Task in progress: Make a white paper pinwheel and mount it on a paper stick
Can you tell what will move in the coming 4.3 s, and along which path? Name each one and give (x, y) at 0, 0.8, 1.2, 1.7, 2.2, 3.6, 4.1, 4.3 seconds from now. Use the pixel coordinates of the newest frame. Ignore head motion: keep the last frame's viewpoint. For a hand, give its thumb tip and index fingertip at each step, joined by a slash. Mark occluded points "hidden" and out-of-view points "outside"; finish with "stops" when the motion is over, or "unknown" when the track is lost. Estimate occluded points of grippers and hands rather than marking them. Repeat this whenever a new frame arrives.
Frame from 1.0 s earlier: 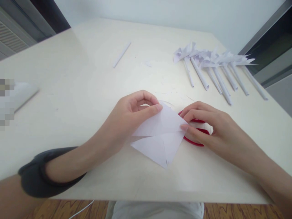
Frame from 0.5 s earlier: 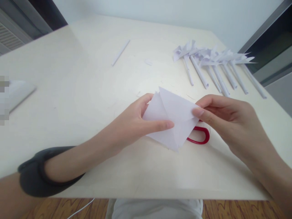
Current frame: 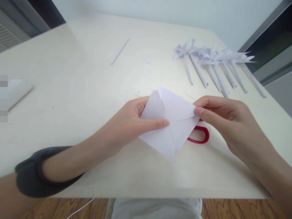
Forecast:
left hand: (166, 122)/(172, 110) (169, 117)/(169, 108) (170, 117)/(170, 108) (166, 120)/(171, 107) (166, 117)/(171, 107) (172, 122)/(170, 115) (170, 124)/(171, 114) (168, 125)/(170, 112)
right hand: (192, 109)/(192, 119) (193, 110)/(191, 108) (197, 110)/(191, 110) (196, 110)/(193, 108) (197, 107)/(198, 108) (182, 128)/(174, 132) (180, 123)/(174, 125) (183, 124)/(173, 123)

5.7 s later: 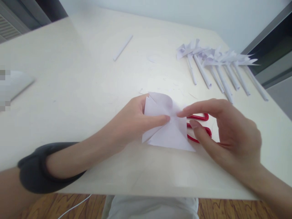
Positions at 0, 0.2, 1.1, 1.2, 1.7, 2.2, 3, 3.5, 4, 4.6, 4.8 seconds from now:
white paper pinwheel head: (167, 122) (166, 120) (159, 108) (161, 108) (165, 109) (165, 108) (169, 128) (168, 130) (168, 130) (171, 130) (171, 129)
left hand: (171, 116)/(171, 113) (170, 115)/(171, 108) (166, 100)/(165, 95) (164, 100)/(165, 94) (164, 100)/(163, 96) (162, 101)/(164, 96) (170, 124)/(174, 117) (172, 126)/(177, 119) (171, 126)/(178, 120) (174, 126)/(175, 119) (175, 125)/(176, 116)
right hand: (197, 125)/(186, 114) (200, 124)/(184, 116) (188, 124)/(182, 115) (189, 127)/(182, 119) (193, 125)/(189, 126) (195, 124)/(197, 129) (184, 128)/(182, 125) (180, 130)/(180, 123) (179, 129)/(182, 122) (179, 129)/(188, 119) (183, 129)/(188, 118)

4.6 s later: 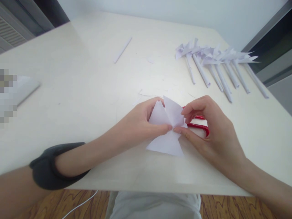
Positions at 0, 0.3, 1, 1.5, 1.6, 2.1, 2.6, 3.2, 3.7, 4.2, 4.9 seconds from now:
white paper pinwheel head: (170, 128) (170, 127) (166, 123) (167, 122) (167, 122) (167, 123) (166, 121) (167, 123) stops
left hand: (173, 124)/(173, 117) (173, 123)/(174, 114) (169, 122)/(169, 117) (168, 121)/(169, 117) (170, 122)/(169, 117) (173, 123)/(171, 121) (171, 124)/(169, 121) (173, 125)/(174, 121) (162, 123)/(171, 118) (166, 121)/(173, 116) (169, 123)/(173, 116)
right hand: (178, 127)/(185, 117) (182, 126)/(185, 116) (168, 141)/(175, 139) (163, 145)/(157, 142) (166, 144)/(158, 144) (170, 146)/(152, 144) (163, 158)/(157, 152) (173, 140)/(168, 146) (178, 139)/(172, 135) (181, 129)/(177, 127) (180, 127)/(179, 127)

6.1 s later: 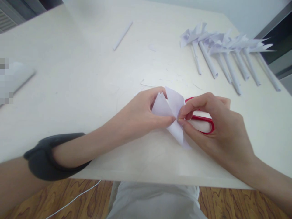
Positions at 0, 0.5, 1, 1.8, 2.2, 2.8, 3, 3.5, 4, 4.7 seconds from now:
white paper pinwheel head: (173, 116) (173, 118) (173, 121) (177, 117) (179, 117) (179, 116) (180, 117) (185, 114) (188, 114) (189, 115)
left hand: (171, 117)/(174, 111) (177, 118)/(180, 109) (173, 121)/(178, 108) (176, 116)/(178, 105) (176, 116)/(179, 104) (179, 115)/(178, 103) (179, 116)/(177, 103) (169, 95)/(169, 90) (173, 97)/(169, 95) (173, 97)/(168, 100)
right hand: (186, 120)/(186, 118) (185, 122)/(184, 118) (185, 122)/(184, 120) (190, 109)/(193, 90) (183, 118)/(184, 100) (181, 117)/(187, 96) (181, 119)/(188, 97) (186, 114)/(193, 97) (190, 112)/(198, 98) (191, 113)/(198, 98)

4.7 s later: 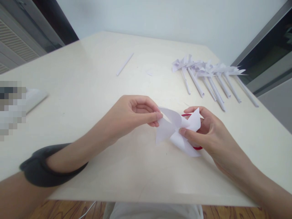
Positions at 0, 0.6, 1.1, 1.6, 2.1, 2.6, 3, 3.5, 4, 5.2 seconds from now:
left hand: (163, 114)/(160, 117) (162, 109)/(160, 115) (177, 132)/(170, 135) (179, 134)/(163, 128) (183, 147)/(174, 131) (183, 139)/(171, 131) (188, 144)/(169, 129) (182, 144)/(172, 130) (174, 133)/(177, 129) (174, 129)/(171, 134)
right hand: (180, 127)/(185, 115) (181, 126)/(187, 114) (179, 125)/(185, 112) (177, 135)/(185, 114) (175, 139)/(181, 115) (172, 140)/(180, 117) (170, 142)/(179, 117) (171, 138)/(183, 112) (176, 132)/(184, 111) (175, 130)/(184, 113)

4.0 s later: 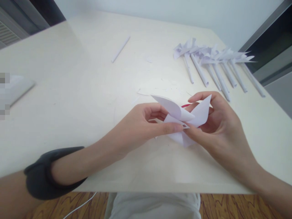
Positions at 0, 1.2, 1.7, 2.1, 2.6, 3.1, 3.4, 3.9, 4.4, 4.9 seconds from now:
white paper pinwheel head: (182, 122) (180, 124) (180, 124) (178, 124) (177, 125) (173, 117) (170, 120) (165, 120) (163, 121) (165, 130)
small thin paper pin: (148, 56) (148, 56) (148, 56) (148, 56) (148, 56) (148, 56) (148, 56) (148, 56) (127, 32) (181, 110)
left hand: (180, 128)/(183, 123) (180, 123)/(176, 129) (177, 124)/(178, 127) (174, 125)/(175, 129) (175, 124)/(174, 128) (168, 118)/(173, 118) (169, 118)/(170, 119) (162, 119)/(163, 121) (162, 119)/(163, 121) (163, 131)/(156, 133)
right hand: (181, 126)/(191, 104) (180, 125)/(191, 106) (181, 125)/(191, 107) (182, 124)/(188, 108) (179, 125)/(188, 107) (189, 108)/(188, 94) (187, 76)/(185, 73) (140, 54)/(139, 48) (135, 58)/(134, 52) (193, 102)/(189, 109)

